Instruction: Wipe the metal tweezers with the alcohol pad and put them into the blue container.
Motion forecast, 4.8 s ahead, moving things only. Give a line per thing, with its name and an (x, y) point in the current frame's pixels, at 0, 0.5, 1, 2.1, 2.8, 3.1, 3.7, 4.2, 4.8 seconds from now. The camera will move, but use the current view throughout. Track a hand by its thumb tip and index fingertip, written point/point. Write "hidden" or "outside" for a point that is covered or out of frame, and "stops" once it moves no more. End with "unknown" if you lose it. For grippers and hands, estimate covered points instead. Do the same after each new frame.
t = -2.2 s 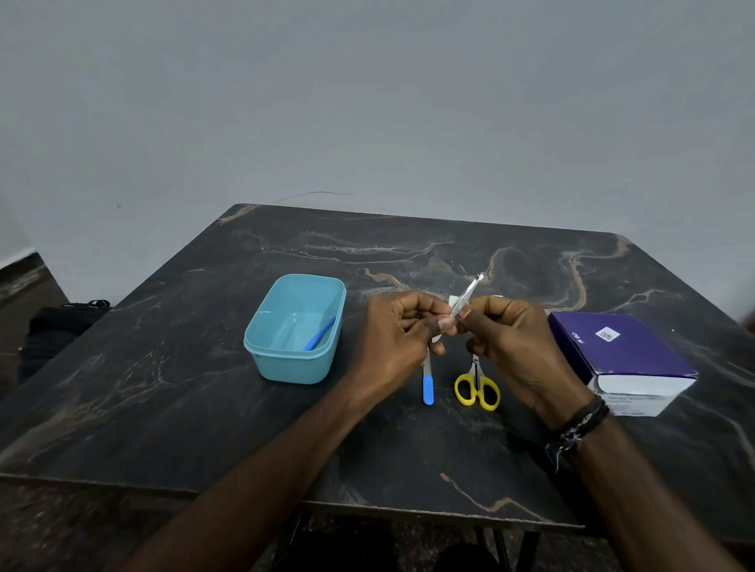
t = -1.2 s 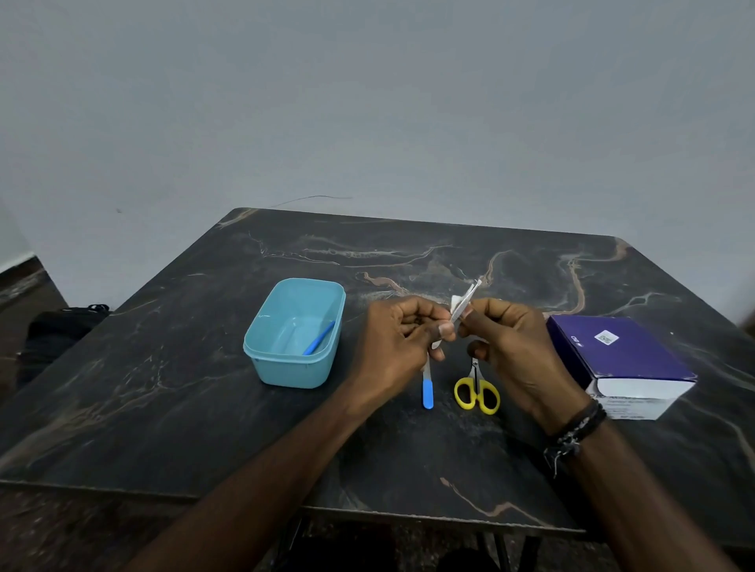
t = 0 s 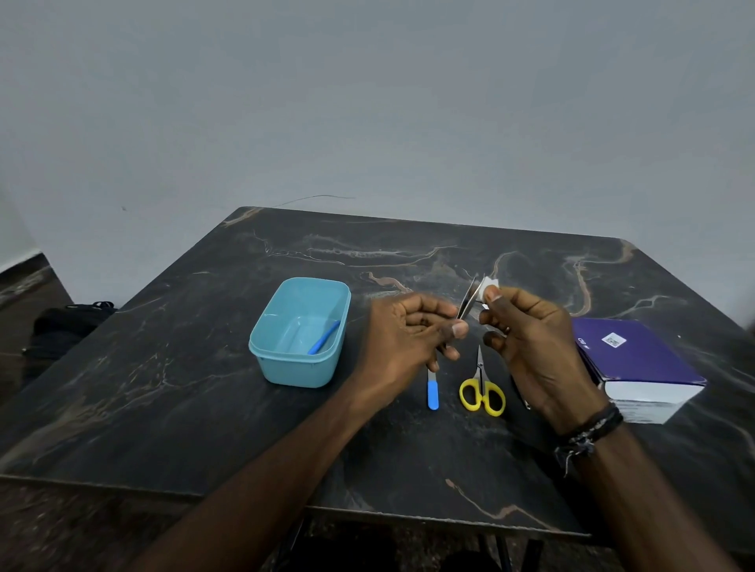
white alcohol pad: (488, 288) (487, 288) (471, 297) (488, 288) (468, 302) (480, 292) (499, 281) (472, 296) (469, 296)
right hand: (487, 291)/(477, 292) (486, 293)/(478, 294) (471, 303)/(463, 307) (488, 296)/(475, 297) (468, 308)/(455, 313) (484, 302)/(468, 302) (501, 282)/(493, 287) (470, 301)/(467, 300) (478, 299)/(467, 301)

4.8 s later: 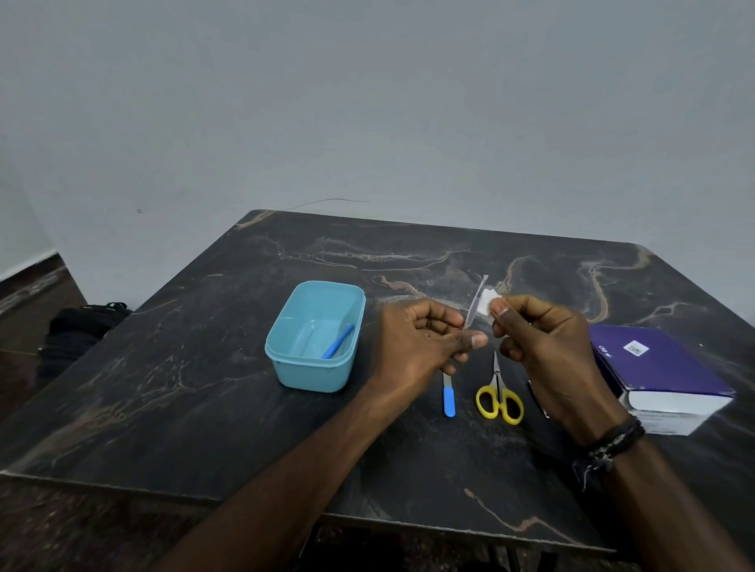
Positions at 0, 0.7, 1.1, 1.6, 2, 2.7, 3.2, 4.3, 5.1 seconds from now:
metal tweezers: (474, 307) (475, 305) (477, 313) (476, 316) (475, 317) (465, 299) (437, 305) (467, 323) (483, 319)
white alcohol pad: (488, 301) (491, 298) (489, 301) (478, 311) (475, 313) (504, 298) (492, 302) (472, 316) (496, 295)
left hand: (482, 339)/(461, 322) (481, 336)/(461, 322) (485, 341)/(462, 326) (485, 344)/(463, 330) (482, 340)/(464, 328) (463, 308)/(451, 288) (431, 289)/(427, 261) (464, 304)/(455, 287) (479, 338)/(475, 339)
right hand: (498, 304)/(486, 306) (495, 305)/(489, 307) (494, 305)/(489, 306) (478, 313)/(473, 312) (475, 314)/(469, 316) (500, 303)/(491, 303) (496, 305)/(490, 307) (465, 324)/(455, 325) (505, 304)/(486, 300)

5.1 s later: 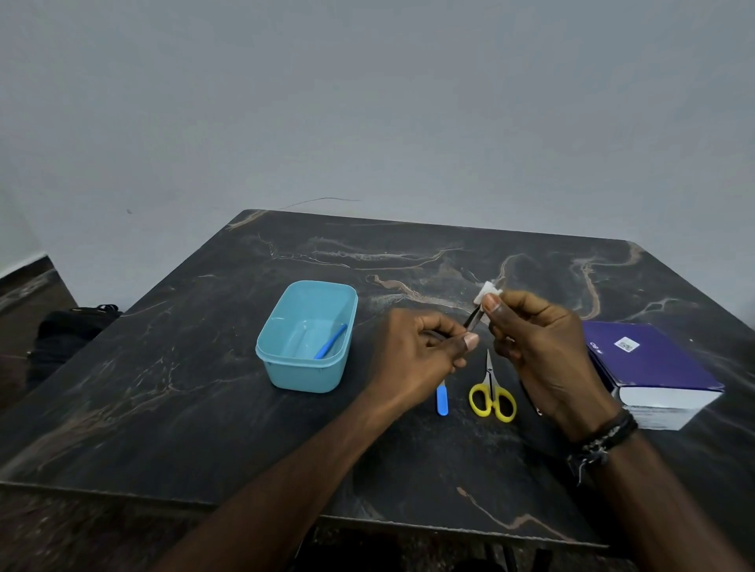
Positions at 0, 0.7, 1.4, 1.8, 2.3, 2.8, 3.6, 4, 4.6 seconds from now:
metal tweezers: (474, 317) (477, 316) (478, 317) (482, 322) (475, 306) (450, 306) (451, 307) (455, 316) (330, 265)
white alcohol pad: (487, 294) (481, 304) (482, 304) (499, 297) (507, 295) (458, 326) (450, 334) (460, 322) (462, 318)
left hand: (471, 336)/(467, 338) (470, 337)/(467, 349) (469, 338)/(466, 350) (474, 339)/(468, 354) (457, 309)/(454, 312) (449, 296)/(435, 270) (448, 297)/(433, 283) (448, 305)/(449, 301) (341, 238)/(312, 256)
right hand: (496, 302)/(478, 298) (484, 305)/(471, 313) (481, 310)/(470, 317) (492, 303)/(483, 309) (497, 299)/(493, 308) (451, 334)/(449, 346) (445, 340)/(441, 346) (455, 329)/(448, 337) (461, 320)/(450, 328)

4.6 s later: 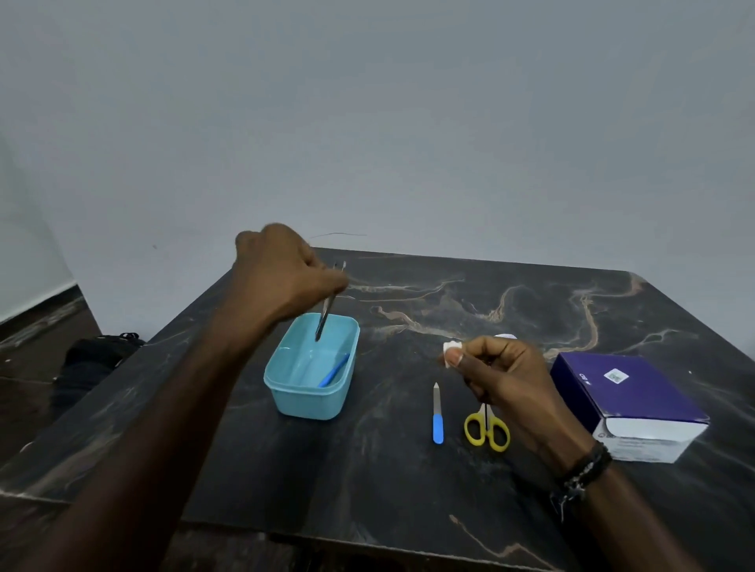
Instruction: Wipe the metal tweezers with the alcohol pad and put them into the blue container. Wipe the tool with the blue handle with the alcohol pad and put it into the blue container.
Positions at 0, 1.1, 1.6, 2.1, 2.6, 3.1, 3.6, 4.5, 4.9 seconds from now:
metal tweezers: (329, 303) (322, 370) stops
white alcohol pad: (452, 350) (475, 328) (490, 320) (486, 323) (484, 324) (486, 323) (485, 326) (481, 330) (473, 333)
blue-handled nail file: (436, 414) (436, 414) (434, 425) (432, 434) (437, 439) (431, 444) (439, 392) (467, 343) (468, 347)
left hand: (341, 278)/(316, 293) (419, 324)/(421, 320) (450, 417)/(437, 393) (440, 414)/(425, 389) (456, 422)/(412, 390) (447, 427)/(413, 392) (449, 397)/(431, 376) (465, 356)/(462, 345) (465, 359)/(464, 348)
right hand: (451, 351)/(442, 360) (483, 326)/(468, 327) (495, 324)/(488, 315) (490, 325)/(488, 318) (489, 327)/(483, 322) (491, 326)/(486, 321) (489, 327)/(485, 323) (485, 332)/(479, 326) (472, 339)/(463, 336)

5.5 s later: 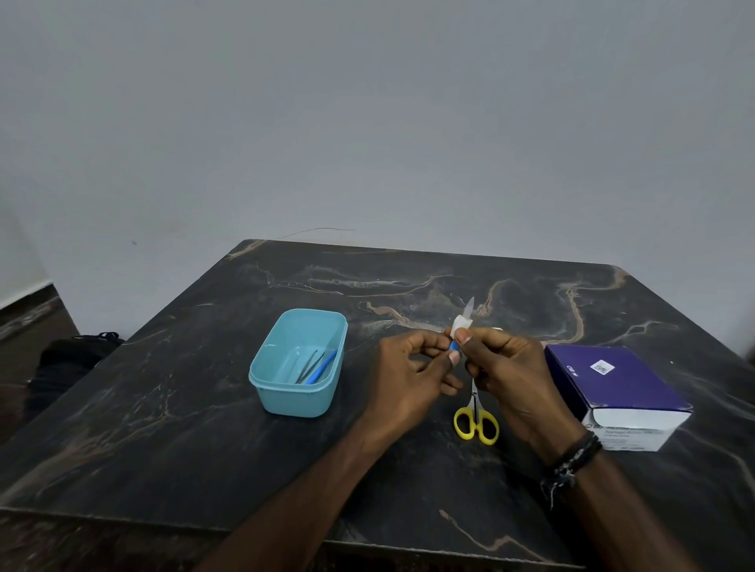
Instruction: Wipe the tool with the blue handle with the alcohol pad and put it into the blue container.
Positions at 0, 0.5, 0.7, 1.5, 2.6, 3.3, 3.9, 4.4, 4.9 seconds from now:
white alcohol pad: (460, 326) (460, 326) (470, 317) (459, 326) (446, 336) (451, 331) (461, 323) (457, 330) (457, 333)
blue-handled nail file: (455, 341) (453, 339) (459, 345) (453, 338) (418, 318) (409, 319) (446, 335) (454, 342) (456, 347)
left hand: (453, 352)/(452, 347) (451, 350)/(450, 346) (457, 357)/(456, 353) (451, 351)/(451, 349) (416, 313)/(417, 321) (412, 311)/(419, 318) (449, 348)/(453, 312) (450, 356)/(457, 316) (449, 363)/(439, 305)
right hand: (459, 333)/(448, 336) (459, 330)/(447, 332) (467, 325)/(454, 325) (460, 330)/(446, 334) (447, 341)/(436, 352) (455, 331)/(441, 339) (465, 323)/(451, 323) (459, 332)/(455, 326) (458, 334)/(450, 338)

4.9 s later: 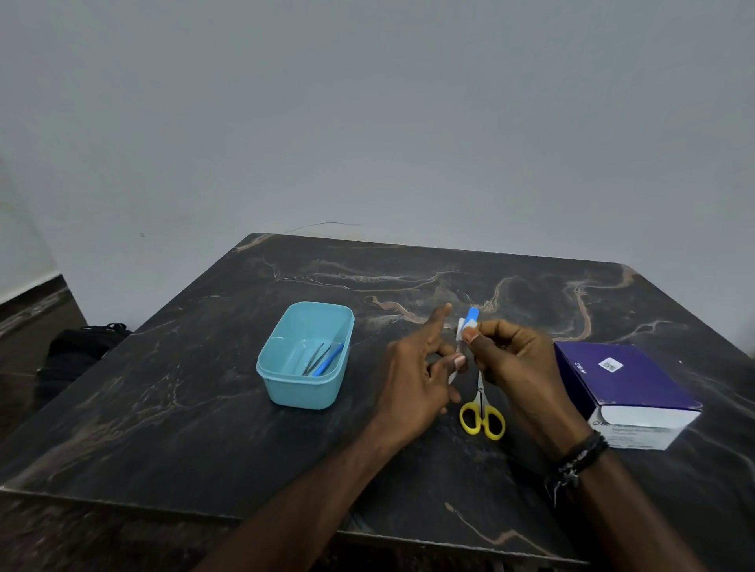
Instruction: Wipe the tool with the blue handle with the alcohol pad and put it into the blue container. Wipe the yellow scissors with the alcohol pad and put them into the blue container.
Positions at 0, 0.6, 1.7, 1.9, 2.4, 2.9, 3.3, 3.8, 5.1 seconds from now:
white alcohol pad: (465, 328) (480, 318) (474, 324) (458, 338) (478, 323) (455, 345) (454, 342) (452, 343) (463, 326)
blue-handled nail file: (464, 342) (468, 348) (465, 351) (457, 346) (441, 330) (436, 324) (446, 339) (445, 338) (311, 363)
left hand: (456, 358)/(447, 299) (464, 361)/(452, 299) (461, 364)/(456, 307) (455, 362)/(448, 305) (438, 324)/(415, 288) (432, 315)/(431, 316) (444, 328)/(446, 332) (445, 326)/(448, 330) (313, 345)/(301, 326)
right hand: (465, 328)/(457, 333) (478, 322)/(470, 325) (472, 326)/(467, 341) (458, 338)/(454, 356) (473, 328)/(465, 337) (451, 348)/(444, 358) (447, 347)/(440, 351) (446, 347)/(440, 347) (471, 325)/(458, 330)

